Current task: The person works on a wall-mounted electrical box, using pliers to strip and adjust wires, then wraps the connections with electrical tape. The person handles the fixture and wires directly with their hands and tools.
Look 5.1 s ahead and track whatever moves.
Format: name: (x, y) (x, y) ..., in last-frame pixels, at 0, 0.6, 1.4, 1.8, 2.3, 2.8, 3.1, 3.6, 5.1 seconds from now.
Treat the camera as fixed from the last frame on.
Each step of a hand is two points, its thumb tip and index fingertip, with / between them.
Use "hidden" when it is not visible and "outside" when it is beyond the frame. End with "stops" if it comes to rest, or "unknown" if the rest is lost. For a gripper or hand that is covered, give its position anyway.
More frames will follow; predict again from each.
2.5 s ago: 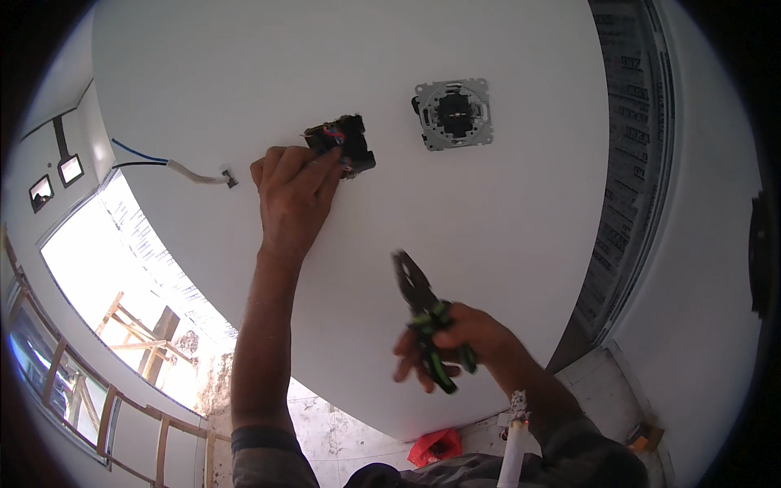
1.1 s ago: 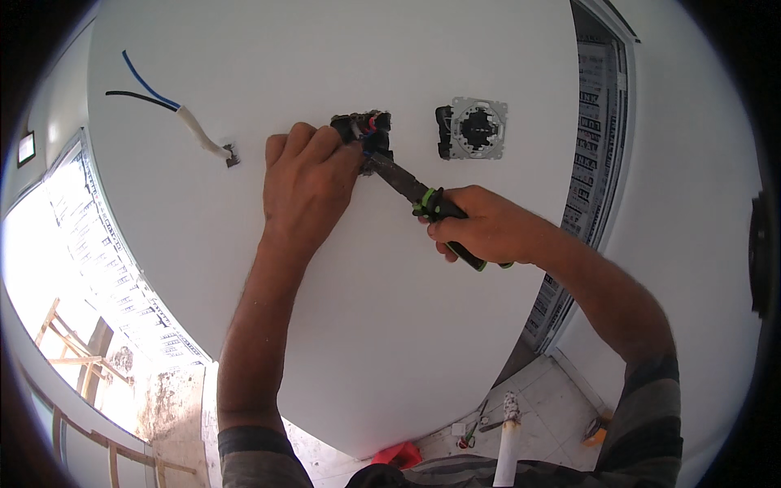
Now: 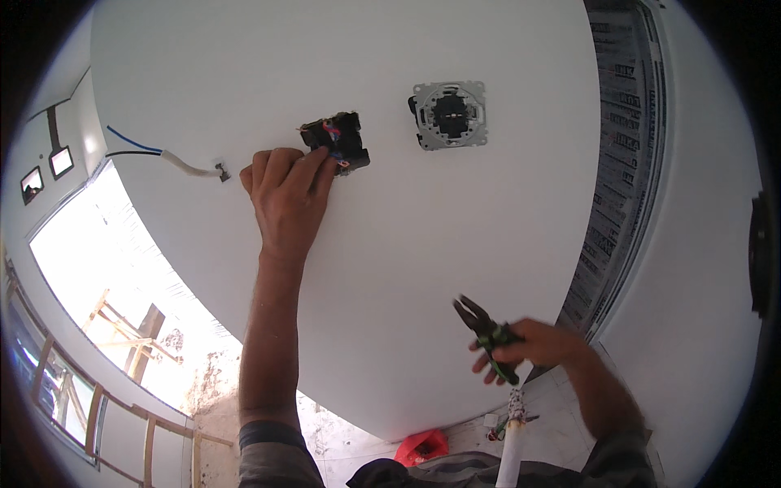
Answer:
green and black pliers: (491, 334) (514, 404) (542, 476) (451, 351) (334, 226) (327, 222) (331, 224) (329, 219) outside
left hand: (331, 163)/(324, 148) (293, 166)/(285, 160) (336, 316)/(336, 311) (385, 360)/(379, 346) (323, 304)/(295, 273) (321, 292)/(296, 263) (336, 287)/(304, 256) (351, 271)/(302, 244) (412, 486)/(412, 487)
right hand: (494, 354)/(476, 349) (512, 411)/(509, 415) (534, 482)/(534, 485) (454, 378)/(437, 356) (357, 265)/(309, 253) (347, 254)/(309, 246) (344, 254)/(308, 247) (327, 250)/(318, 252) outside

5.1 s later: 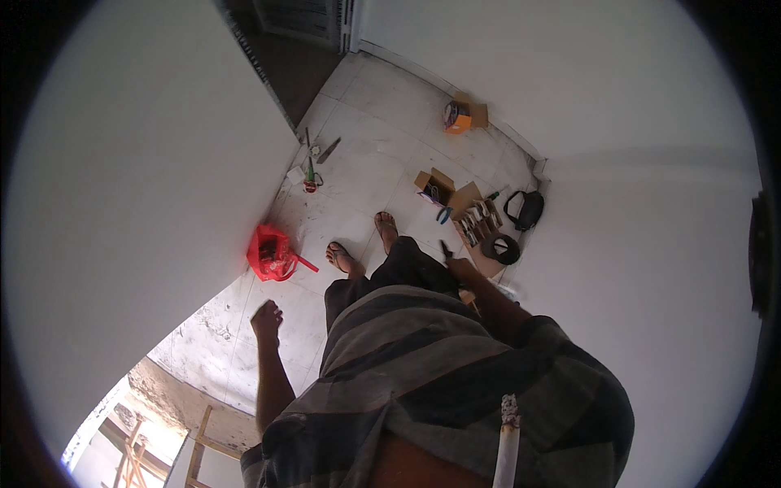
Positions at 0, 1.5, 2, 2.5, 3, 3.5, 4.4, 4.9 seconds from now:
roll of black electrical tape: hidden hidden hidden hidden hidden (264, 254) (354, 215) (357, 216)
left hand: (271, 303)/(274, 302) (384, 399)/(397, 375) (373, 360)/(357, 359) (381, 355)/(367, 339) (388, 397)/(372, 361) (250, 279)/(231, 243) (352, 219)/(346, 214) (348, 218)/(344, 211)
right hand: (441, 271)/(445, 267) (406, 172)/(408, 162) (397, 175)/(398, 167) (396, 176)/(397, 169) (397, 178)/(397, 170) (397, 178)/(397, 170) (366, 227)/(355, 215) (368, 226)/(357, 215)

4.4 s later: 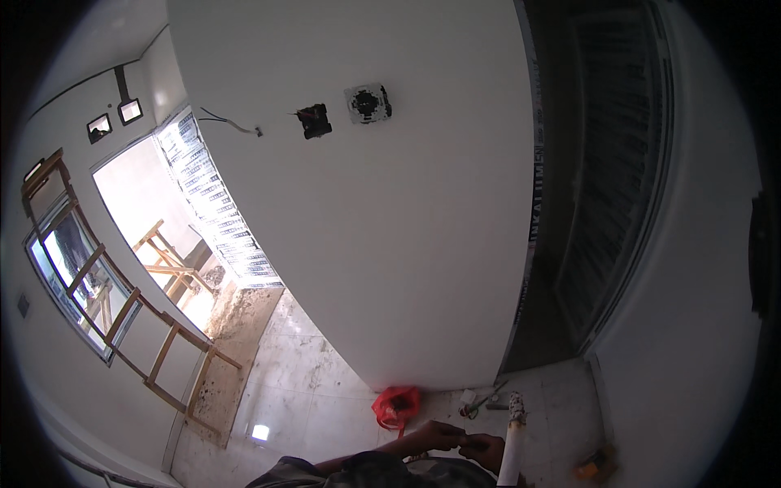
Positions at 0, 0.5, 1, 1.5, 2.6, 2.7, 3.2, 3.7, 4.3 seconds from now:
roll of black electrical tape: (464, 440) (464, 442) (467, 442) (460, 447) (401, 434) (396, 432) (379, 435) stops
left hand: (460, 439)/(462, 436) (459, 435)/(463, 433) (458, 441)/(463, 434) (451, 447)/(453, 441) (387, 429)/(393, 429) (383, 428)/(386, 428) (368, 433)/(372, 433) (375, 434)/(377, 435) (370, 435)/(370, 437)
right hand: (459, 451)/(464, 442) (461, 452)/(465, 443) (460, 453)/(465, 443) (452, 460)/(456, 449) (398, 446)/(402, 434) (393, 444)/(400, 434) (379, 448)/(382, 437) stops

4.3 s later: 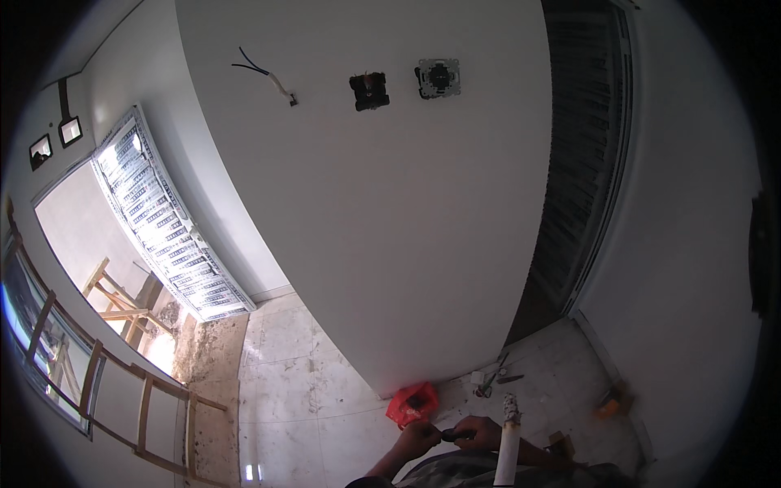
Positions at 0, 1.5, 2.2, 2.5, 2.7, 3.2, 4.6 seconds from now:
roll of black electrical tape: (450, 434) (451, 426) (456, 435) (452, 439) (450, 440) (450, 439) (409, 116)
left hand: (439, 435)/(437, 437) (439, 428)/(438, 424) (437, 438)/(439, 441) (433, 445)/(433, 441) (437, 444)/(438, 437) (435, 439)/(435, 440) (350, 202)/(348, 200)
right hand: (456, 445)/(452, 434) (454, 430)/(451, 425) (447, 446)/(448, 431) (447, 450)/(455, 445) (448, 450)/(458, 446) (451, 447)/(455, 444) (407, 137)/(409, 124)

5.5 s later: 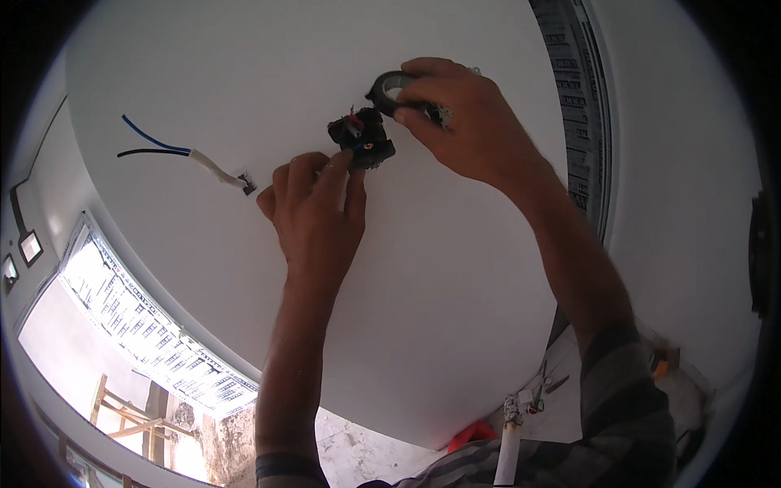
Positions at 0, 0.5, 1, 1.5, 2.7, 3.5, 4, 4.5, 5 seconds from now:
roll of black electrical tape: (394, 95) (369, 117) (410, 119) (397, 135) (396, 164) (374, 139) (403, 140) (390, 167) (403, 117)
left hand: (355, 176)/(347, 155) (359, 170)/(361, 152) (359, 159)/(356, 146) (371, 166)/(363, 141) (352, 170)/(361, 152) (351, 157)/(354, 151) (360, 154)/(358, 147) (360, 149)/(358, 146) (369, 146)/(363, 141)
right hand: (400, 119)/(399, 101) (385, 138)/(383, 129) (412, 151)/(411, 135) (410, 171)/(409, 151) (394, 191)/(393, 174) (371, 146)/(373, 135) (408, 124)/(425, 127) (386, 193)/(391, 174) (405, 152)/(405, 128)

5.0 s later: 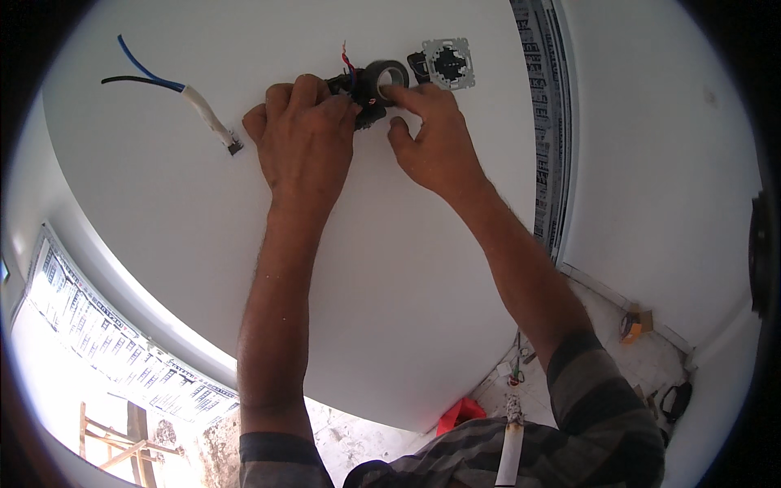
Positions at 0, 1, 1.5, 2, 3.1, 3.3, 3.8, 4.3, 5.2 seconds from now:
roll of black electrical tape: (386, 82) (373, 101) (387, 119) (398, 117) (381, 80) (387, 104) (352, 105) (375, 84) (359, 117)
left hand: (349, 111)/(342, 106) (347, 113)/(339, 109) (346, 114)/(340, 112) (348, 111)/(340, 110) (347, 109)/(338, 103) (347, 108)/(338, 102) (329, 118)/(330, 109) (366, 118)/(340, 106) (346, 112)/(325, 97)
right hand: (387, 116)/(386, 93) (368, 104)/(365, 93) (375, 117)/(371, 105) (399, 99)/(382, 97) (387, 112)/(382, 93) (379, 135)/(381, 127) (358, 101)/(353, 107) (384, 120)/(380, 99) (355, 99)/(349, 104)

